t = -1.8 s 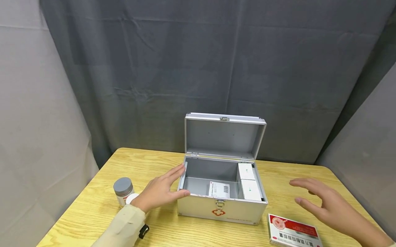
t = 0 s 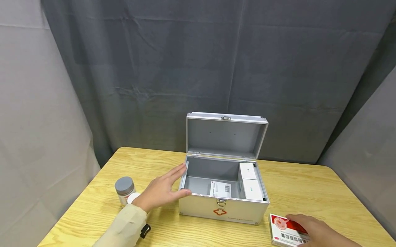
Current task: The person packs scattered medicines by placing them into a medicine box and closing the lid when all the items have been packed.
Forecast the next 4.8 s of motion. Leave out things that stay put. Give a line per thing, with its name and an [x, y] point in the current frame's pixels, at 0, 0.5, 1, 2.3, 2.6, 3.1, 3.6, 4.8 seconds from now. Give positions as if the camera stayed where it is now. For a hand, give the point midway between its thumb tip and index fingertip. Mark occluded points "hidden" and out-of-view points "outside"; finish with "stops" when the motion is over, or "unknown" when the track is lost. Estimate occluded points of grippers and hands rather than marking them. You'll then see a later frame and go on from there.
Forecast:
red and white medicine carton: [295, 233] [293, 232] [295, 231] [301, 219] [305, 214] [303, 199] [290, 187] [236, 170]
right hand: [290, 228] [290, 227] [290, 227] [300, 212] [303, 205] [300, 193] [284, 181] [240, 164]

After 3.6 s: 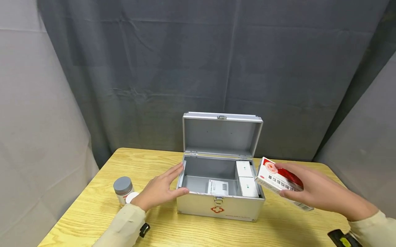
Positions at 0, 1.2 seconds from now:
red and white medicine carton: [282, 183] [231, 167]
right hand: [279, 178] [236, 162]

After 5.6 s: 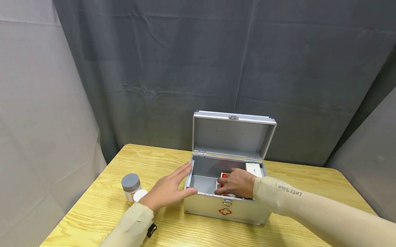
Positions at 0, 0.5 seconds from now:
right hand: [233, 190] [228, 182]

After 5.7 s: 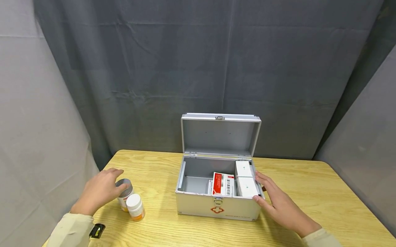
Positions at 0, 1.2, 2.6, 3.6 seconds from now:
pill bottle with gray cap: [125, 195] [126, 193] [127, 181] [152, 159]
left hand: [135, 177] [138, 185] [135, 170] [162, 149]

